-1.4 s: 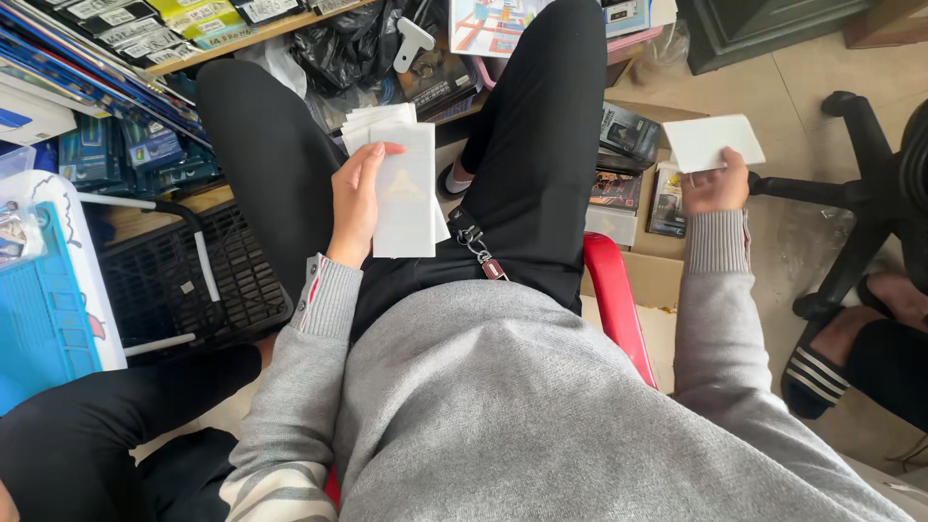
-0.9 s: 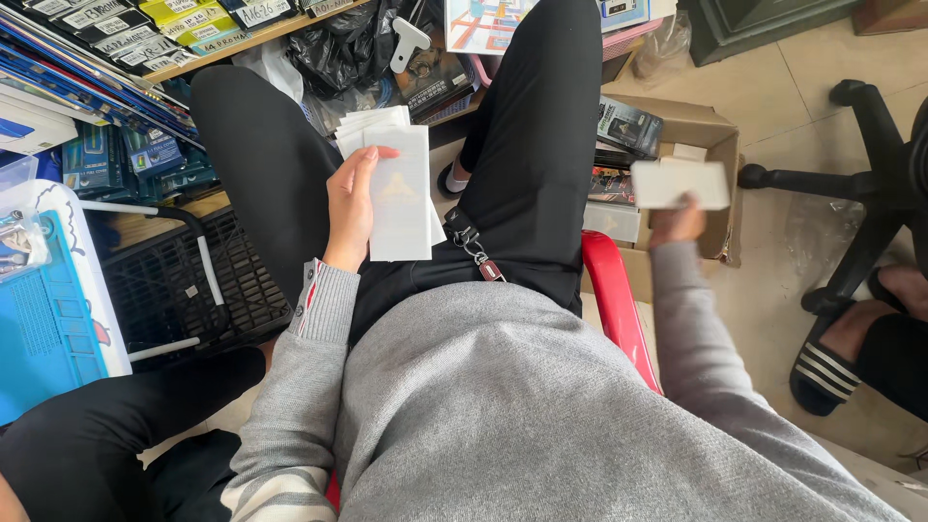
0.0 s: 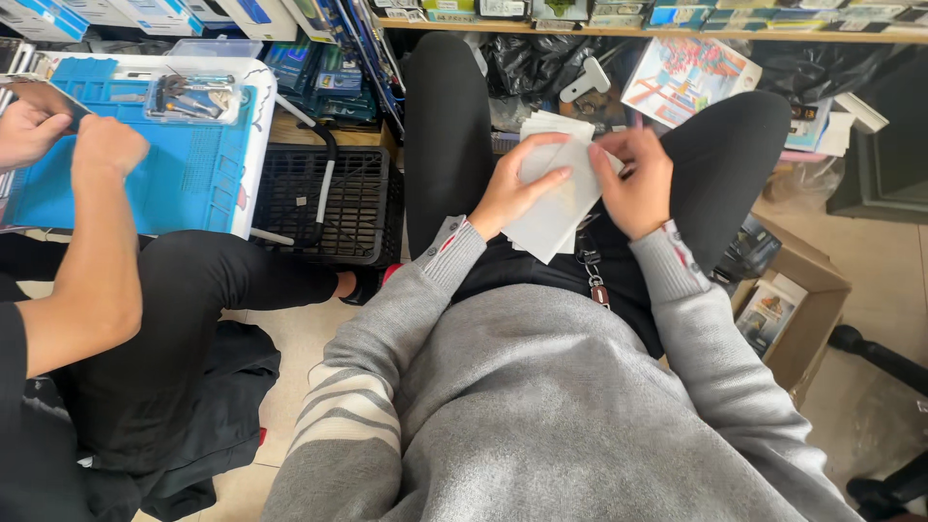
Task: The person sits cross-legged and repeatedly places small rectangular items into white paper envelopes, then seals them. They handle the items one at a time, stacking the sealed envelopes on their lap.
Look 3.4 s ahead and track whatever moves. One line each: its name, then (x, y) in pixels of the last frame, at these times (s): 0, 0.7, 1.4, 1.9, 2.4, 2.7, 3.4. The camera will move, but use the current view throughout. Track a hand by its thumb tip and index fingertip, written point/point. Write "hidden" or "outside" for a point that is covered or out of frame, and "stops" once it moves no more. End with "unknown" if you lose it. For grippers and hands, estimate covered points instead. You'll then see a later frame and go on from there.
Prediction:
stack of white paper envelopes: (552, 188) (562, 196) (567, 197) (569, 198) (570, 197) (572, 197) (562, 184)
black screen protector with gold print: hidden hidden hidden hidden (617, 149) (642, 140) (687, 136)
left hand: (571, 175)/(568, 135) (579, 180)/(579, 164) (584, 188)/(578, 175) (583, 193)/(578, 195) (583, 186)/(578, 191) (582, 185)/(580, 190) (565, 167)/(573, 170)
right hand: (592, 147)/(601, 143) (621, 136)/(615, 143) (607, 147)/(622, 134) (630, 134)/(646, 128) (635, 129)/(637, 134) (671, 118)/(673, 122) (752, 115)/(743, 123)

